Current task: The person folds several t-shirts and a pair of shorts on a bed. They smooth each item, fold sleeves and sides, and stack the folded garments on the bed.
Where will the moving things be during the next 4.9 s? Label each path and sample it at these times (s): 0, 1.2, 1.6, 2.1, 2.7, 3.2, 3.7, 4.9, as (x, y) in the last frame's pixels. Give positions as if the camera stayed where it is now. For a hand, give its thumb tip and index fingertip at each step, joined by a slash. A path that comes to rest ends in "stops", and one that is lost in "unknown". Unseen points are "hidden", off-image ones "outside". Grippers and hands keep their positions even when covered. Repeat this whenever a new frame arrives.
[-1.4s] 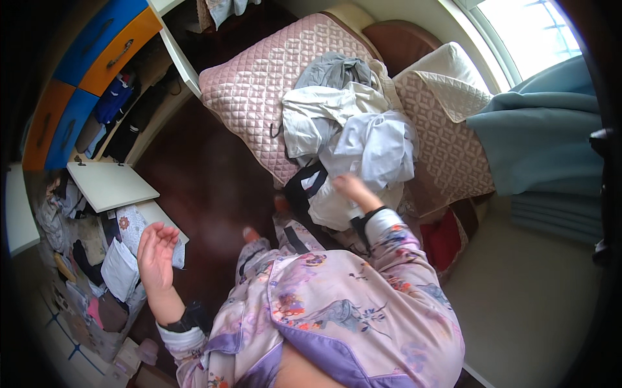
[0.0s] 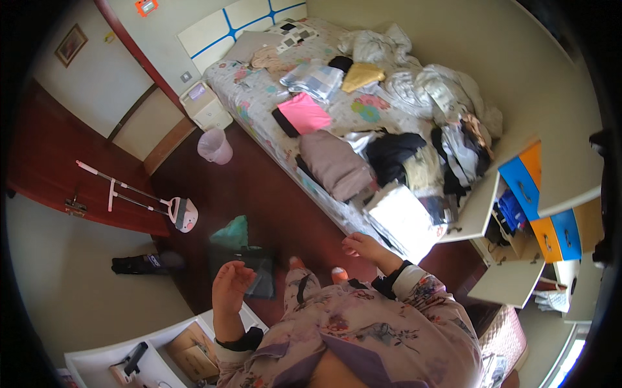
white long-sleeve shirt with black BOKLAB stripe: (360, 143) (358, 134) (334, 61) (305, 78) (276, 53) (225, 28) (233, 26) (260, 18)
left hand: (229, 266)/(239, 262) (249, 94)/(253, 98) (290, 90)/(296, 96) (270, 102)/(282, 102) (261, 76)/(272, 74) (230, 42)/(242, 34) (248, 47)/(259, 38) (226, 43)/(232, 39)
right hand: (347, 239)/(346, 243) (367, 146)/(363, 146) (336, 89)/(335, 87) (317, 116)/(304, 121) (269, 101)/(268, 98) (259, 43)/(276, 35) outside/(237, 3) (315, 59)/(321, 55)

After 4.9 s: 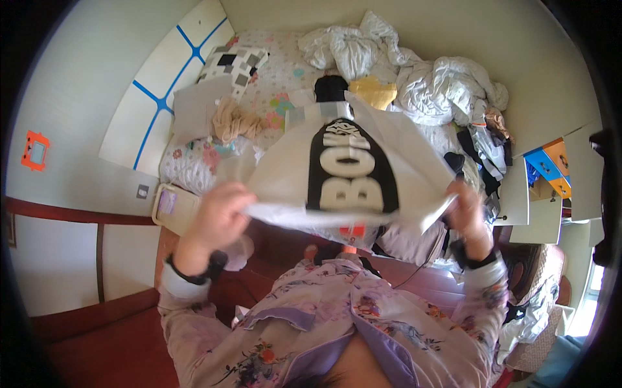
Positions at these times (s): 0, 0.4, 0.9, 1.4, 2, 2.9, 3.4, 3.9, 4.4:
white long-sleeve shirt with black BOKLAB stripe: (348, 170) (336, 192) (335, 195) (316, 193) (262, 291) (284, 208) (335, 212) (399, 242) (399, 289)
left hand: (242, 211)/(250, 200) (288, 255)/(290, 251) (289, 244)/(284, 245) (187, 145)/(215, 139) (118, 103)/(206, 49) (227, 137)/(238, 103) (281, 195)/(287, 180) (321, 284)/(328, 277) (318, 267)/(327, 262)
right hand: (441, 202)/(445, 190) (407, 252)/(402, 247) (398, 241)/(395, 236) (452, 118)/(432, 127) (171, 155)/(129, 89) (244, 116)/(248, 58) (498, 54)/(471, 5) unknown

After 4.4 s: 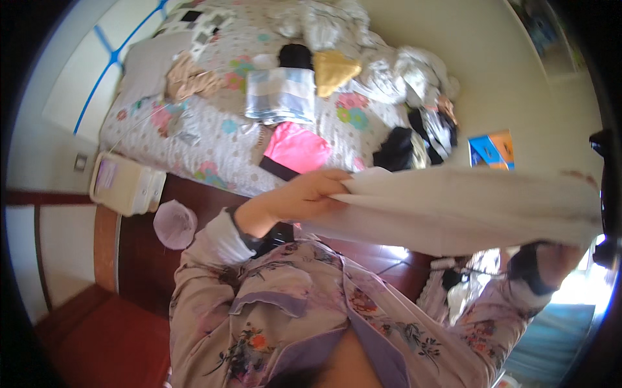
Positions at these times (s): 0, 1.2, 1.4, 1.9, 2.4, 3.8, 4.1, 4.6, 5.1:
white long-sleeve shirt with black BOKLAB stripe: (452, 206) (443, 263) (441, 258) (425, 73) (322, 98) (279, 136) (282, 131) (293, 140) (290, 145)
left hand: (340, 211)/(347, 205) (290, 245)/(308, 238) (279, 257)/(296, 252) (266, 9)/(253, 6) (217, 74)/(231, 69) (193, 137)/(200, 132) (208, 126)/(207, 120) (263, 174)/(263, 168) (253, 167)/(254, 164)
right hand: (570, 210)/(578, 192) (542, 267)/(534, 250) (560, 256)/(548, 245) (531, 62)/(530, 62) (377, 167)/(374, 159) (254, 162)/(259, 152) (255, 167)/(259, 159) (285, 217)/(286, 222) (336, 179)/(332, 181)

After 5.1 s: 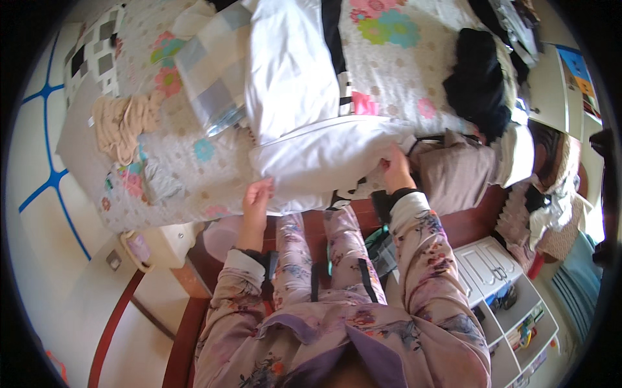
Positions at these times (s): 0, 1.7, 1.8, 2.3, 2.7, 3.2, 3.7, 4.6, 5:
white long-sleeve shirt with black BOKLAB stripe: (306, 121) (301, 126) (301, 125) (312, 154) (309, 122) (309, 118) (327, 170) (323, 161) (319, 164)
left hand: (268, 190)/(267, 183) (269, 200)/(268, 196) (268, 200)/(267, 196) (277, 253)/(278, 248) (236, 173)/(249, 162) (275, 169)/(274, 166) (289, 245)/(283, 227) (303, 199)/(299, 191) (309, 214)/(309, 211)
right hand: (393, 142)/(389, 142) (335, 195)/(348, 189) (334, 197)/(346, 192) (360, 246)/(359, 245) (387, 141)/(375, 140) (357, 161)/(358, 163) (386, 233)/(392, 231) (345, 147)/(354, 119) (344, 157)/(346, 147)

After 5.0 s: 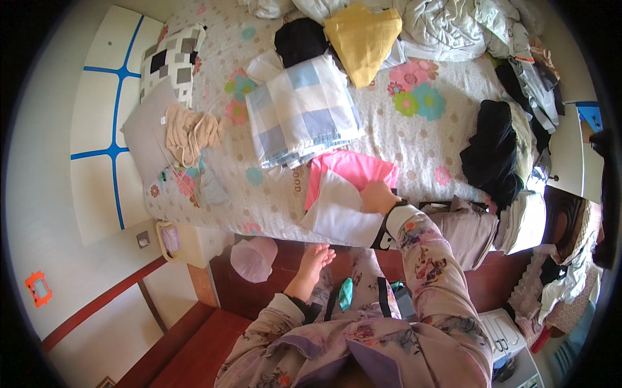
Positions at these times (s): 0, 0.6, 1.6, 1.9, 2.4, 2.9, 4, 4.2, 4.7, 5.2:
white long-sleeve shirt with black BOKLAB stripe: (345, 211) (380, 267) (386, 273) (372, 219) (354, 195) stops
folded yellow garment: (363, 41) (363, 41) (363, 41) (363, 41) (363, 41) (366, 40) (457, 81) stops
white jersey with black number and characters: (394, 56) (394, 56) (394, 56) (394, 56) (394, 56) (394, 56) (373, 54) (381, 59) (317, 181) (371, 272)
left hand: (326, 249)/(327, 247) (349, 268)/(360, 264) (350, 285)/(361, 269) (322, 242)/(328, 215) (231, 237)/(237, 227) (302, 192)/(295, 182) (301, 190)/(297, 180) (301, 189)/(296, 178) (300, 176)/(337, 159) (327, 290)/(336, 235)
right hand: (365, 209)/(369, 200) (389, 308)/(390, 293) (409, 283)/(413, 262) (390, 252)/(398, 236) (537, 247)/(532, 222) (372, 66)/(379, 68) (385, 59)/(394, 64) (402, 61)/(398, 57) (333, 270)/(332, 222) (427, 298)/(411, 269)

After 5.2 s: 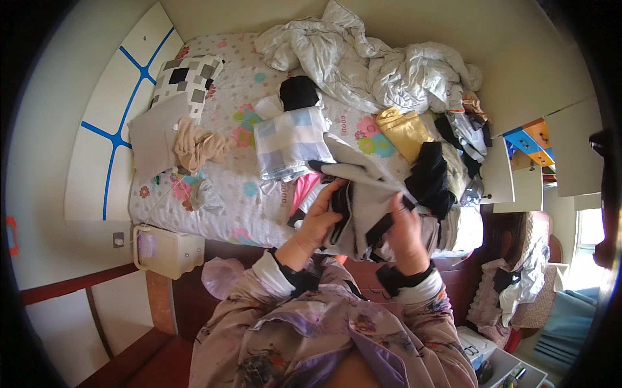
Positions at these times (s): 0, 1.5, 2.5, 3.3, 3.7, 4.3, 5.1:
white long-sleeve shirt with black BOKLAB stripe: (309, 207) (309, 207) (309, 207) (330, 216) (321, 202) (338, 210) (387, 201)
white jersey with black number and characters: (364, 199) (360, 210) (259, 207) (264, 220) (268, 227) (281, 224) (327, 206)
left hand: (338, 219)/(344, 184) (330, 196)/(330, 180) (241, 221)/(242, 218) (255, 220)/(253, 210) (251, 231)/(249, 227) (263, 232)/(264, 224) (269, 206)/(261, 202)
right hand: (396, 195)/(384, 190) (424, 204)/(422, 189) (287, 224)/(284, 215) (339, 223)/(349, 227) (324, 217)/(330, 209) (342, 222)/(348, 214) (406, 206)/(413, 194)

